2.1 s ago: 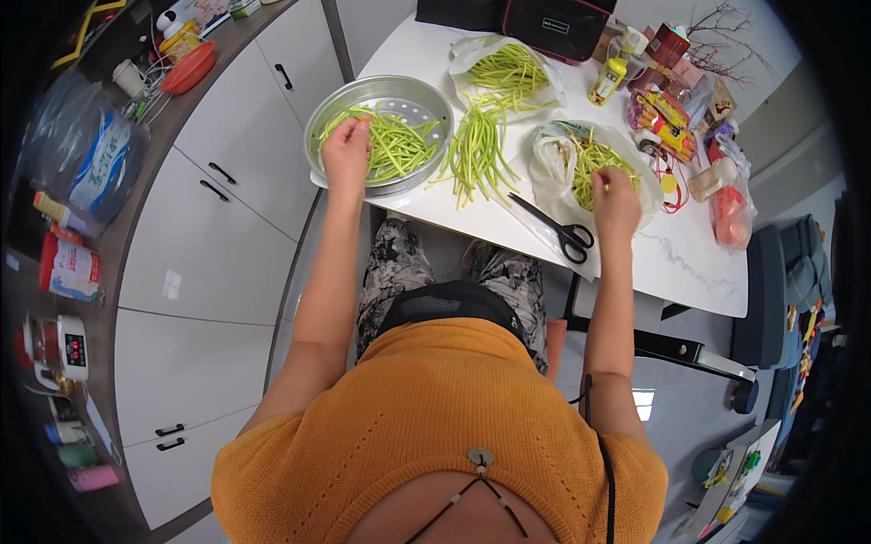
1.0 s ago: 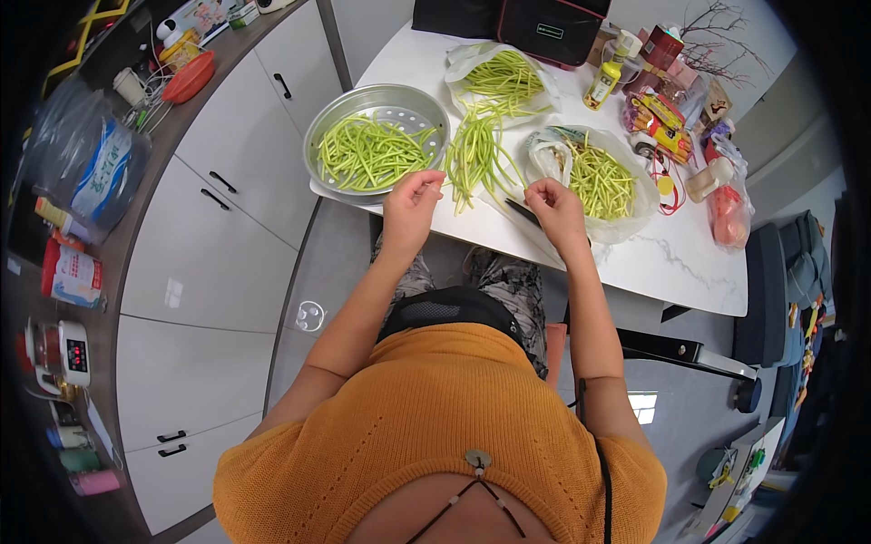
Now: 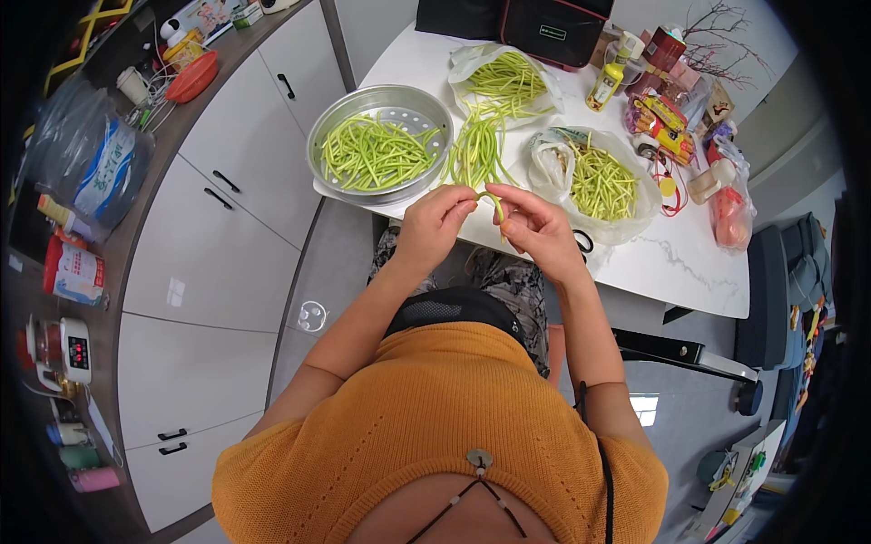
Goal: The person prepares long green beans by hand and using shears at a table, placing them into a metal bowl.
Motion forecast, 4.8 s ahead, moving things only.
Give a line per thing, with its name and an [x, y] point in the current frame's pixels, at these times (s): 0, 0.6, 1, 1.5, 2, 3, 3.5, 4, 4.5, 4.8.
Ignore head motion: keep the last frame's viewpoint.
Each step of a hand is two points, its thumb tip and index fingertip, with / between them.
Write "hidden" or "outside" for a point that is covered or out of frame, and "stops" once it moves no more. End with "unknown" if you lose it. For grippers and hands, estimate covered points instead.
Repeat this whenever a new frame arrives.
long green bean: [491, 199] [502, 208] [507, 204] [496, 210] [493, 204] [408, 179] [404, 181] hidden hidden hidden
left hand: [470, 203]/[472, 195] [481, 219]/[483, 212] [475, 215]/[477, 208] [474, 215]/[476, 207] [479, 214]/[480, 210] [390, 160]/[395, 159] [391, 160]/[393, 158] [373, 139]/[366, 126] [402, 181]/[403, 166] [438, 203]/[441, 194]
right hand: [500, 228]/[490, 188] [508, 212]/[503, 201] [511, 215]/[500, 193] [500, 235]/[495, 206] [507, 209]/[505, 196] [559, 194]/[561, 187] [545, 193]/[544, 183] [487, 206]/[493, 195] [487, 178]/[497, 180] [504, 179]/[512, 182]

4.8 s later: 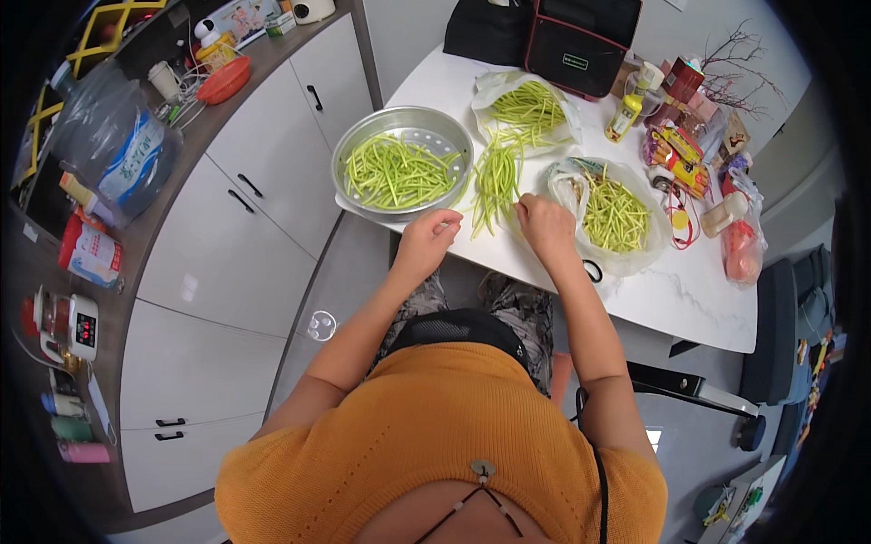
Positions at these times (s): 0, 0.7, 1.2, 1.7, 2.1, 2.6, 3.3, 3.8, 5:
long green bean: [516, 188] [494, 208] [468, 222] [464, 221] [483, 243] [481, 255] [493, 249] [497, 247] [483, 230]
left hand: [454, 226]/[457, 218] [470, 219]/[479, 215] [447, 208]/[457, 206] [462, 218]/[469, 218] [450, 213]/[448, 185] [461, 227]/[466, 215] [464, 228]/[470, 218] [471, 240]/[474, 231] [474, 239]/[479, 237]
right hand: [519, 206]/[527, 209] [524, 232]/[524, 235] [503, 253]/[503, 245] [487, 244]/[479, 253] [489, 252]/[483, 261] [491, 270]/[478, 271] [498, 265]/[489, 264] [492, 271]/[493, 233] [501, 248]/[507, 243]

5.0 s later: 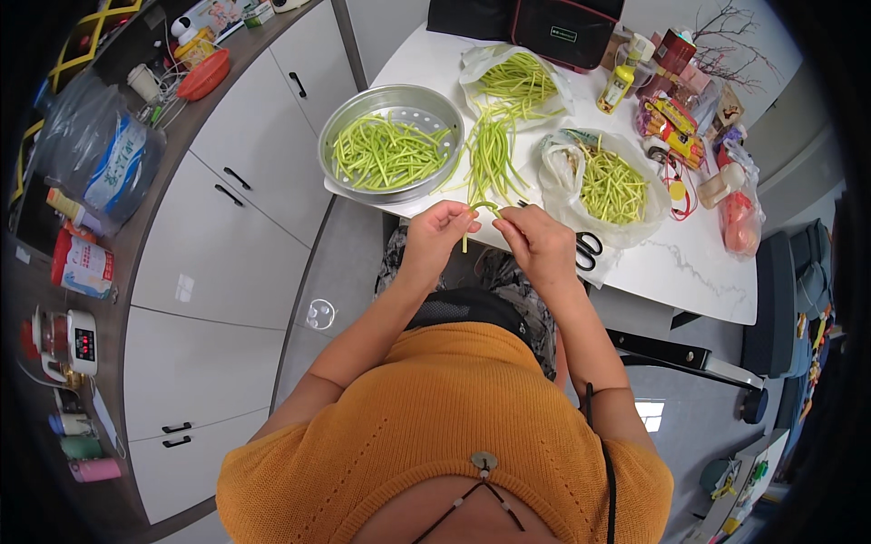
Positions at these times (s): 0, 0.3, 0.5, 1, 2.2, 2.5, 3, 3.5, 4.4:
long green bean: [479, 205] [456, 207] [422, 196] [446, 195] [467, 204] [470, 213] [472, 219] [497, 211] [511, 223]
left hand: [470, 215]/[475, 213] [449, 199]/[455, 195] [411, 179]/[421, 175] [434, 187]/[437, 183] [463, 203]/[466, 199] [460, 199]/[463, 198] [463, 203]/[463, 193] [472, 216]/[480, 206] [490, 236]/[500, 233]
right hand: [499, 224]/[505, 218] [495, 229]/[502, 225] [522, 229]/[531, 219] [559, 205]/[563, 191] [483, 241]/[491, 237] [485, 245]/[491, 240] [483, 249]/[486, 243] [514, 225]/[505, 226] [518, 222]/[515, 211]

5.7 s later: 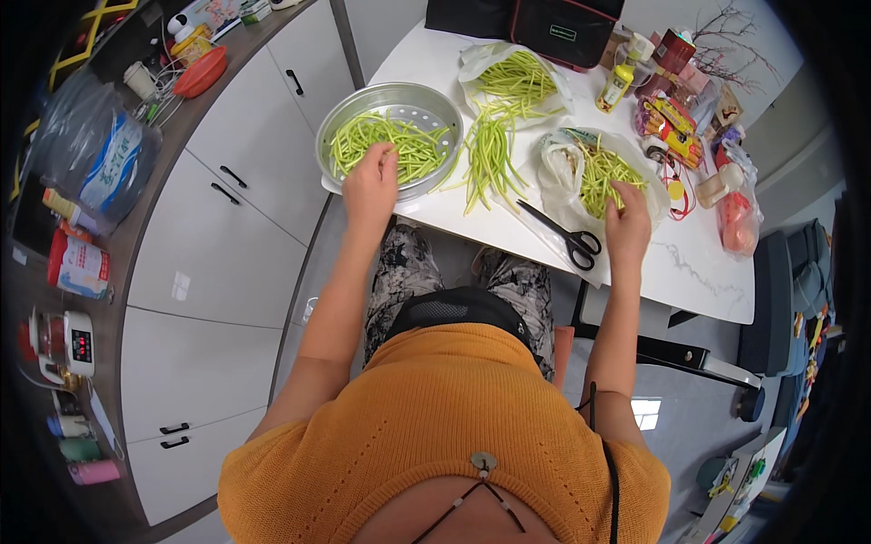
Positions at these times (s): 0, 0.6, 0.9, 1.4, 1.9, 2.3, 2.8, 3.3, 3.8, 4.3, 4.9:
long green bean: hidden hidden hidden [502, 188] [500, 193] [513, 213] [518, 204] [515, 215] [516, 222] [517, 219] [509, 205]
left hand: [392, 156]/[390, 148] [396, 178]/[396, 168] [404, 186]/[404, 176] [450, 199]/[448, 176] [456, 201]/[462, 189] [463, 209]/[467, 200] [472, 223]/[479, 215] [478, 230]/[483, 224] [472, 221]/[478, 212] [482, 230]/[486, 223] [481, 228]/[487, 223]
right hand: [611, 198]/[612, 184] [491, 207]/[498, 199] [496, 199]/[500, 197] [517, 220]/[518, 221] [525, 230]/[517, 219] [530, 231]/[509, 197] [525, 221]/[511, 194] [529, 210]/[517, 204] [524, 228]/[505, 206] [516, 229]/[510, 209] [524, 212]/[527, 197]

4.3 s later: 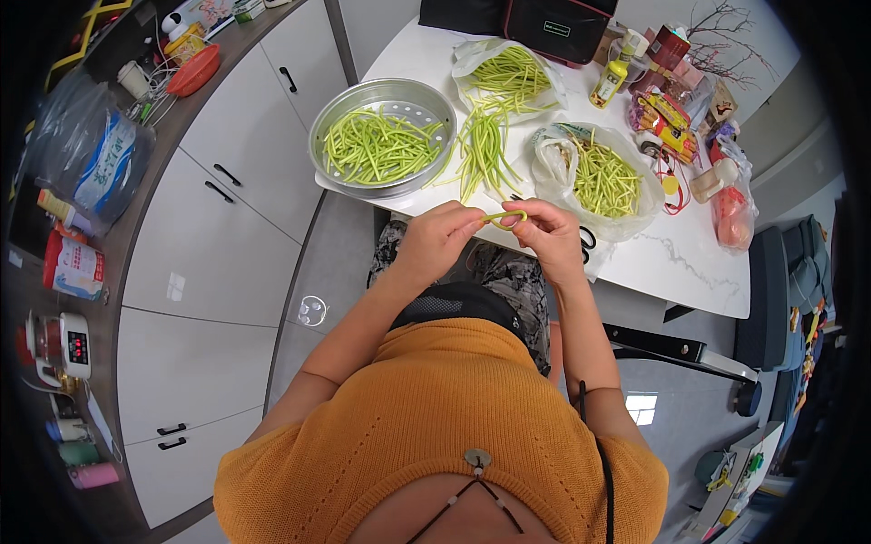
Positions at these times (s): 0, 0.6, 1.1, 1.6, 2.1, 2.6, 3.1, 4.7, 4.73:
long green bean: [512, 214] [503, 200] [450, 200] [428, 185] [444, 190] [452, 193] [485, 215] hidden hidden
left hand: [477, 225]/[480, 218] [476, 223]/[481, 218] [448, 196]/[455, 193] [416, 174]/[422, 175] [439, 187]/[441, 184] [454, 199]/[456, 192] [466, 217]/[476, 205] [382, 183]/[383, 167] [380, 185]/[381, 169]
right hand: [511, 224]/[504, 204] [518, 207]/[522, 192] [505, 223]/[505, 216] [614, 187]/[618, 178] [498, 210]/[499, 199] [476, 225]/[480, 226] [497, 224]/[501, 230] [513, 197]/[516, 190] [509, 195]/[513, 189]

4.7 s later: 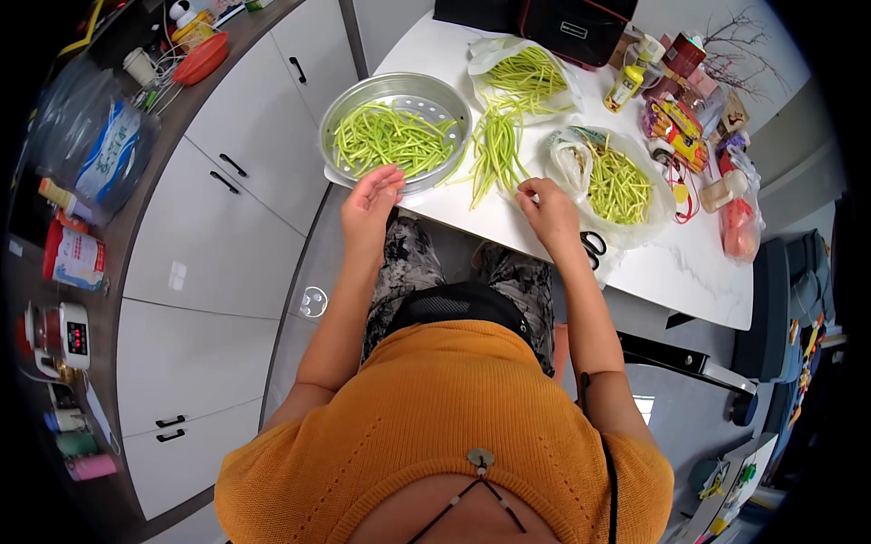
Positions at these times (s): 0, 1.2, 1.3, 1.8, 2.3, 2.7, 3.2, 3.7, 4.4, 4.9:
long green bean: [517, 166] [544, 183] [548, 181] [532, 177] [483, 171] [499, 190] [523, 211] [540, 216] [523, 211] [550, 189]
left hand: [391, 182]/[392, 166] [412, 185]/[416, 162] [412, 182]/[418, 165] [409, 184]/[416, 175] [429, 183]/[426, 157] [448, 188]/[448, 170] [460, 195]/[466, 181] [489, 229]/[495, 214] [491, 231]/[495, 222] [451, 205]/[459, 202]
right hand: [521, 197]/[525, 190] [556, 230]/[555, 234] [558, 231]/[556, 235] [549, 228]/[548, 231] [534, 222]/[530, 226] [542, 229]/[535, 232] [566, 220]/[532, 206] [552, 242]/[519, 200] [544, 208]/[534, 207] [627, 193]/[638, 180]

